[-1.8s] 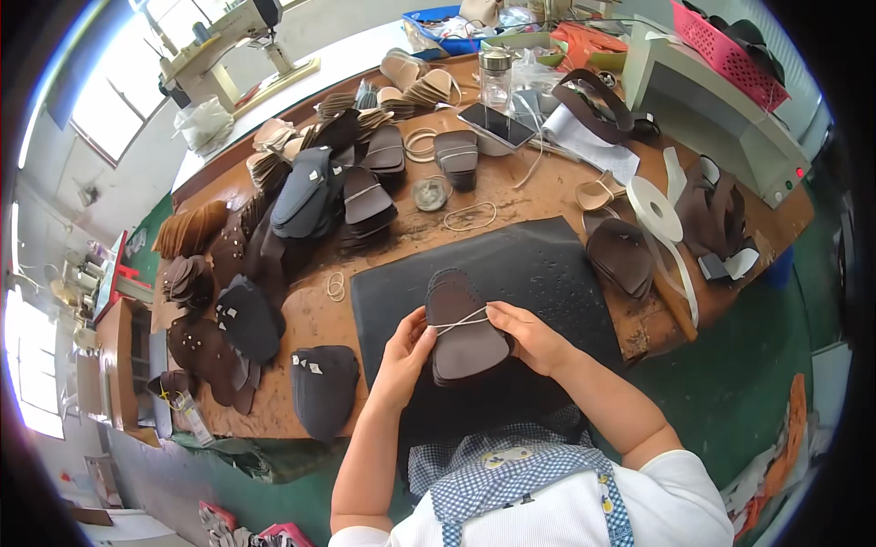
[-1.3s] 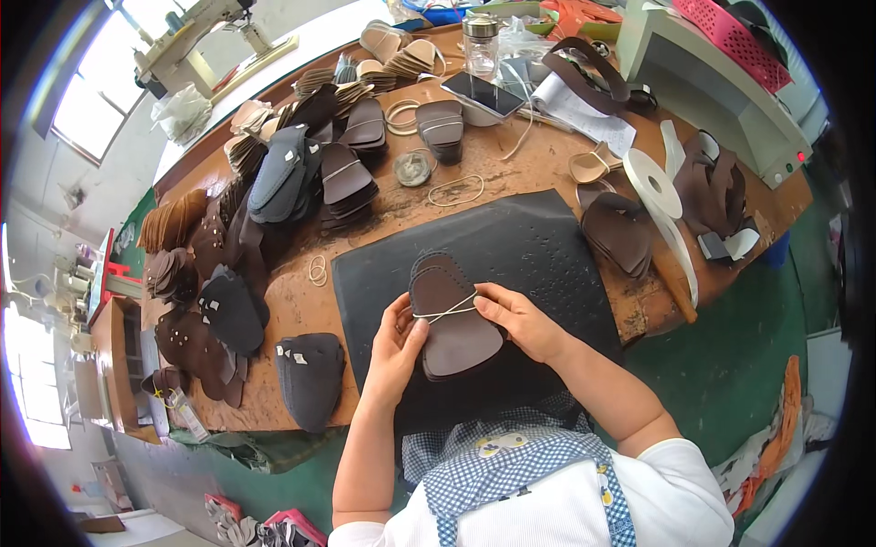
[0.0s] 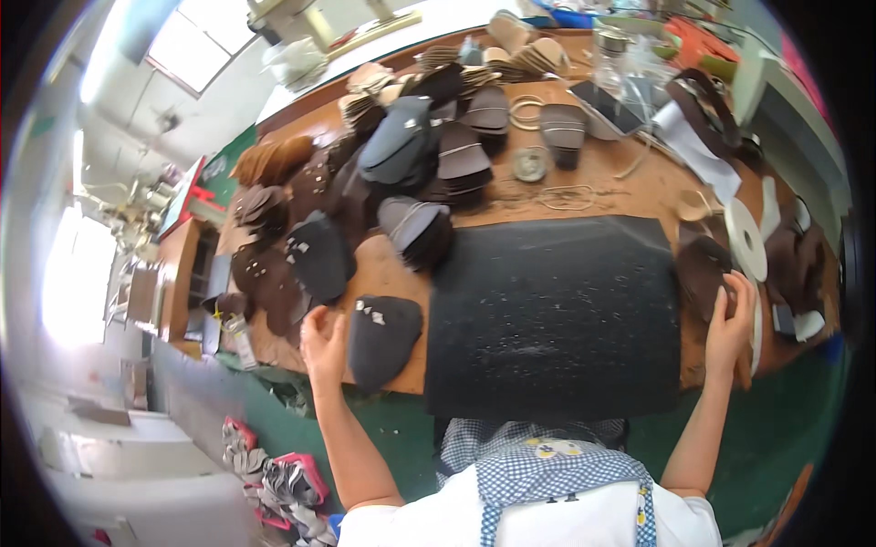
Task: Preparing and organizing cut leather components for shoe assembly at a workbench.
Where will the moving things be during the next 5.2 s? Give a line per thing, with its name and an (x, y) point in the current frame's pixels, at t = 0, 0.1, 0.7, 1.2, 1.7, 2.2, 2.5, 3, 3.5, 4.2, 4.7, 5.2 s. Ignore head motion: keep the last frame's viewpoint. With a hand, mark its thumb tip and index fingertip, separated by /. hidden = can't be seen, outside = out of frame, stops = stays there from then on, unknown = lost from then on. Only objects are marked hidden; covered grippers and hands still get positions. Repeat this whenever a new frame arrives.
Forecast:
left hand: (343, 318)/(322, 307) (357, 336)/(329, 325) (387, 351)/(362, 337) (404, 352)/(368, 337) (399, 349)/(359, 319) (462, 241)/(440, 197) (485, 241)/(463, 200) (487, 241)/(466, 206) (485, 234)/(466, 207) (483, 218)/(465, 199) (488, 204)/(463, 197) (466, 180)/(428, 151)
right hand: (725, 290)/(727, 277) (714, 284)/(715, 272) (666, 284)/(665, 277) (615, 294)/(613, 290) (615, 288)/(613, 285) (607, 286)/(607, 283) (603, 290)/(603, 286) (604, 290)/(603, 288) (605, 289)/(604, 286) (599, 289)/(598, 287) (593, 293)/(593, 291) (580, 291)/(581, 287)

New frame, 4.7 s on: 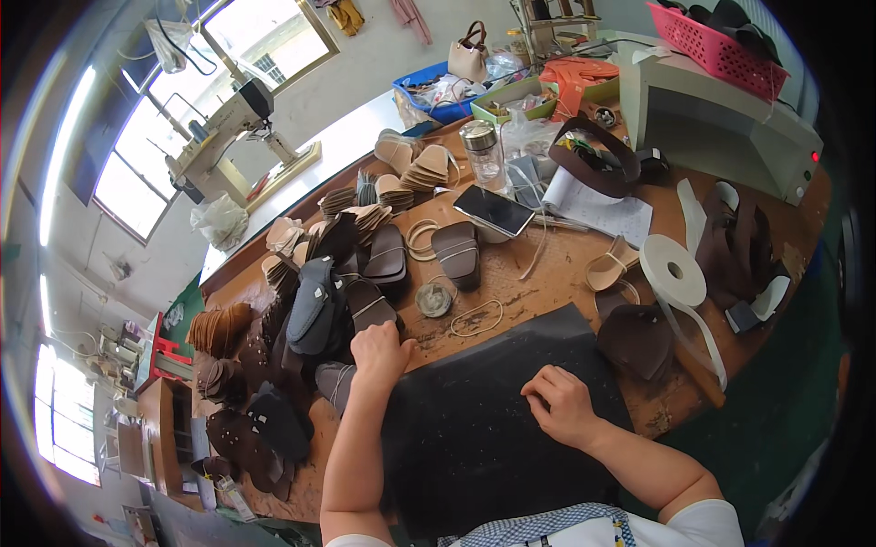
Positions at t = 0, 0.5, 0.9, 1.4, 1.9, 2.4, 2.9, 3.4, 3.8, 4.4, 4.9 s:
banded stack of dark brown leather pieces: (370, 306) (367, 314) (365, 303) (549, 270) stops
left hand: (412, 341)/(389, 341) (389, 322)/(347, 305) (375, 316)/(344, 309) (536, 303)/(523, 267) (501, 372)/(493, 343) (499, 443)/(485, 412) (488, 462)/(474, 436) (441, 452)/(433, 432) (355, 493)/(329, 486) (351, 496)/(334, 493) (352, 498)/(330, 486)
right hand: (530, 395)/(528, 394) (516, 397)/(515, 394) (513, 397)/(512, 396) (510, 397)/(510, 395) (515, 400)/(516, 397) (533, 395)/(531, 393) (542, 390)/(539, 389) (536, 400)/(535, 396) (651, 342)/(660, 324) (643, 339)/(655, 320) (639, 351)/(639, 341)

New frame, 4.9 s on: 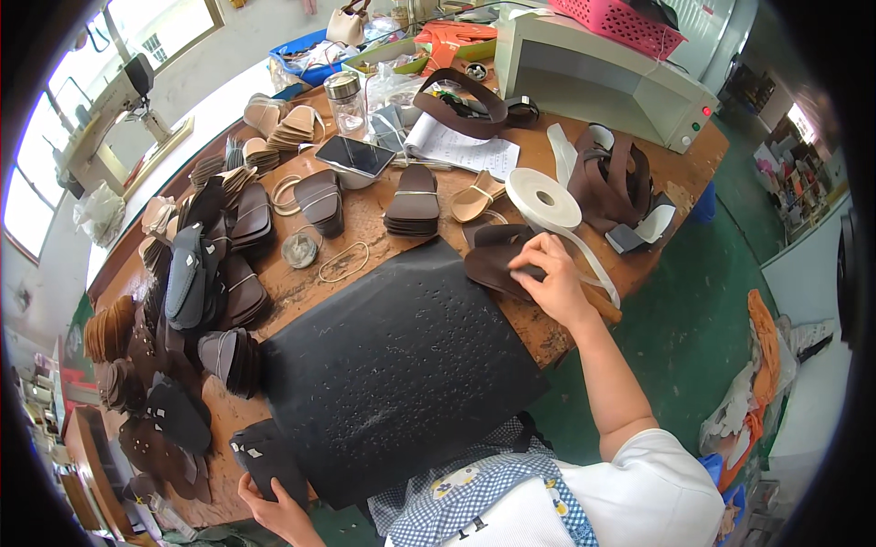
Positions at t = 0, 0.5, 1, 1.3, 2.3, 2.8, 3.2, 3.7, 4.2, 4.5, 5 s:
brown leather piece: (501, 264) (463, 340) (460, 356) (476, 354) (417, 285) stops
grey leather piece with white sticker: (268, 459) (373, 402) (382, 395) (376, 398) (376, 398) (376, 398) (374, 400) (375, 397) (361, 386) (414, 406) (418, 407)
brown leather piece: hidden hidden hidden hidden (511, 270) (505, 268) (506, 267) (513, 266) (508, 269) (527, 260) (478, 313)
left hand: (269, 483)/(244, 474) (363, 407)/(344, 379) (364, 403)/(360, 404) (392, 432)/(386, 432) (429, 421)/(430, 413) (419, 424)/(422, 417) (355, 432)/(329, 413) (360, 427)/(336, 411) (351, 410)/(323, 389) (404, 425)/(379, 396) (393, 441)/(367, 421)
right hand: (518, 277)/(517, 266) (473, 320)/(469, 313) (467, 337)/(469, 331) (478, 333)/(476, 328) (465, 292)/(446, 285) (515, 274)/(528, 249) (520, 271)/(533, 256) (530, 267)/(535, 245) (530, 265)/(530, 245) (542, 258)/(540, 240) (496, 310)/(487, 301)

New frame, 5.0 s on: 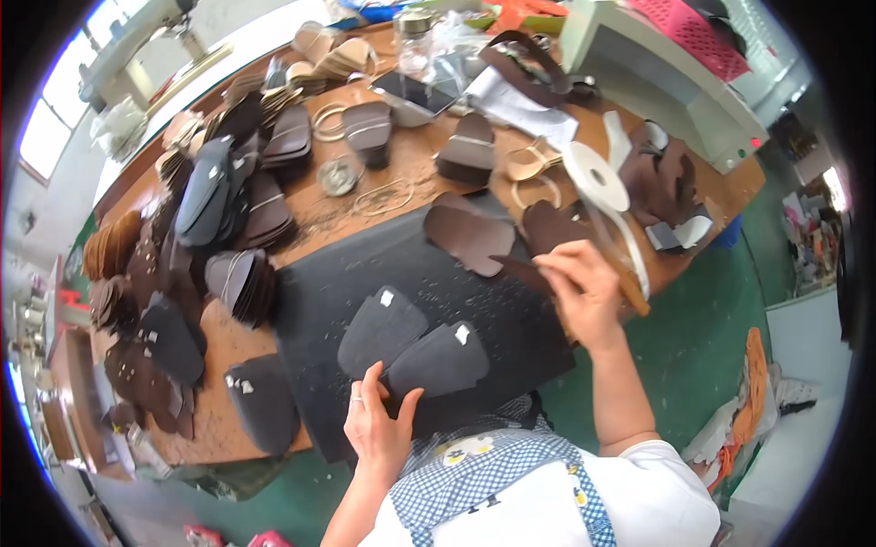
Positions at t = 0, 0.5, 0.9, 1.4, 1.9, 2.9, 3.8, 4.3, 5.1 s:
grey leather piece with white sticker: (441, 361) (407, 358) (407, 358) hidden hidden hidden hidden hidden hidden
grey leather piece with white sticker: (381, 332) (381, 332) (381, 332) (381, 332) (381, 332) (437, 358) (401, 353) (401, 353) hidden
brown leather piece: (527, 272) (443, 368) (445, 361) (447, 356) (336, 276) stops
brown leather piece: hidden (563, 238) (563, 238) (563, 238) (552, 236) (555, 236) (439, 366) (437, 360) (385, 309)
left hand: (404, 394)/(382, 368) (408, 417)/(411, 398) (406, 421)/(411, 398) (413, 387)/(408, 367) (332, 323)/(310, 281) (407, 407)/(408, 385) (410, 417)/(410, 396) (405, 418)/(408, 396) (363, 324)/(348, 291)
right hand: (542, 273)/(536, 262) (438, 359)/(433, 343) (453, 347)/(447, 324) (458, 335)/(453, 312) (563, 246)/(582, 231) (581, 240)/(584, 237) (443, 347)/(445, 336) (454, 333)/(456, 317) (490, 290)/(497, 282)

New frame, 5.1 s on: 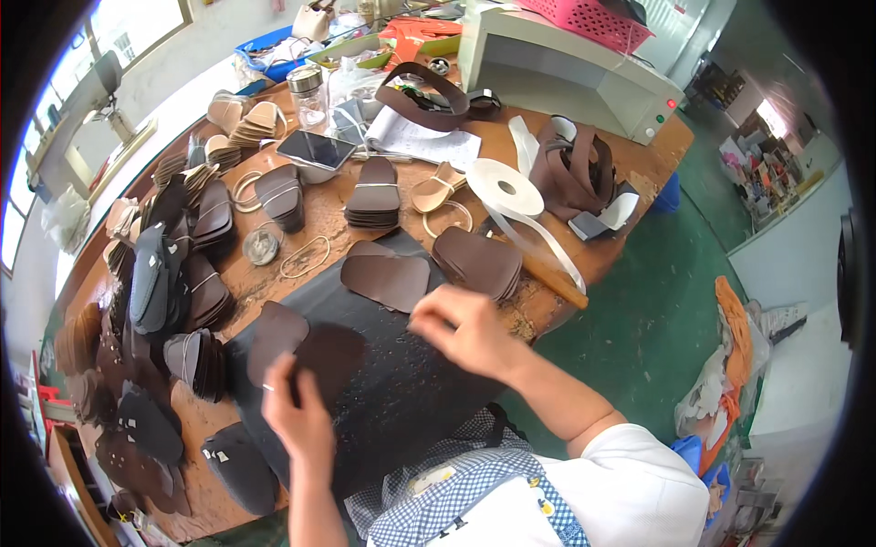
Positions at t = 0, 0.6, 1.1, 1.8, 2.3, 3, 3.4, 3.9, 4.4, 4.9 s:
brown leather piece: (326, 361) (278, 338) (278, 338) (278, 338) (278, 338) (278, 338) hidden hidden hidden hidden
grey leather piece with white sticker: (241, 466) (251, 447) (299, 434) (346, 406) (346, 406) hidden hidden hidden hidden hidden
brown leather piece: (478, 261) (501, 252) (475, 274) (390, 402) (394, 403) (401, 399) (284, 334) stops
brown leather piece: hidden hidden hidden (479, 264) (479, 264) (479, 264) (477, 256) (496, 251) (482, 261) (473, 277)
left hand: (314, 378)/(293, 351) (274, 463)/(228, 460) (314, 440)/(287, 416) (372, 455)/(363, 437) (370, 457)/(365, 437) (423, 437)/(382, 386) (261, 356)/(235, 331) (270, 454)/(227, 445) (260, 469)/(241, 461) (227, 477)/(219, 465)
right hand: (420, 324)/(424, 314) (518, 261)/(522, 243) (492, 270)/(497, 260) (394, 385)/(388, 373) (397, 386)/(392, 371) (401, 379)/(397, 363) (482, 273)/(494, 252) (501, 268)/(516, 237) (492, 274)/(502, 243) (485, 277)/(492, 258)

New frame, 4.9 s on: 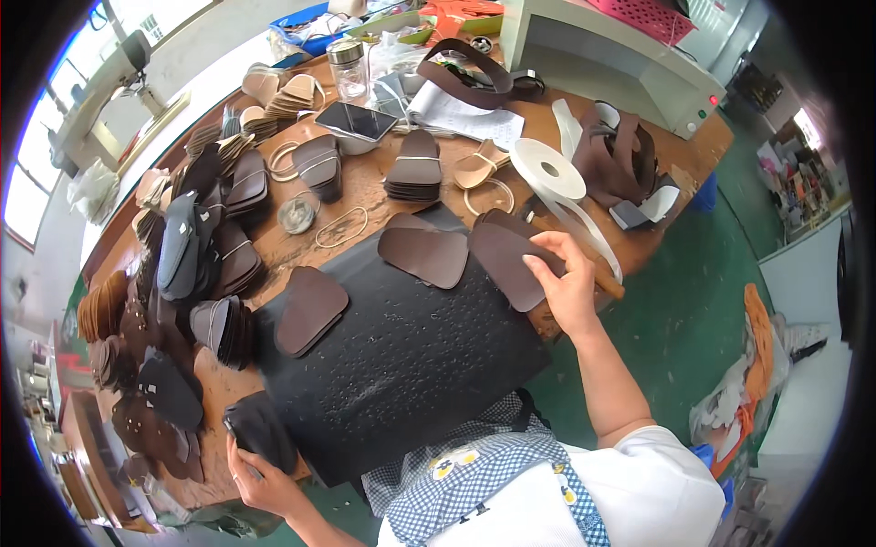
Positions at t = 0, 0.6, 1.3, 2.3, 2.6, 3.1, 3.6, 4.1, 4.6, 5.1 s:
brown leather piece: (513, 258) (463, 312) (462, 311) (462, 311) (462, 311) (462, 311) (462, 311) (462, 311) (474, 307) (464, 320)
leather piece with grey back and brown face: (260, 431) (400, 374) (453, 356) (400, 387) (400, 387) (398, 382) (410, 404) (347, 344) (304, 311) (304, 311)
grey leather piece with white sticker: hidden hidden (389, 383) (379, 368) (379, 368) (384, 362) (402, 376) hidden hidden hidden
left hand: (242, 446)/(235, 434) (417, 408)/(422, 388) (419, 412)/(423, 389) (386, 440)/(382, 421) (388, 443)/(383, 422) (386, 430)/(380, 411) (390, 398)/(370, 376) (325, 350)/(318, 340) (273, 420)/(240, 412) (256, 444)/(239, 428)
right hand: (525, 260)/(534, 240) (484, 302)/(479, 286) (482, 341)/(480, 335) (413, 373)/(419, 357) (408, 374)/(417, 360) (423, 358)/(426, 339) (428, 376)/(427, 372) (467, 323)/(474, 315) (497, 304)/(502, 285) (486, 300)/(488, 290)

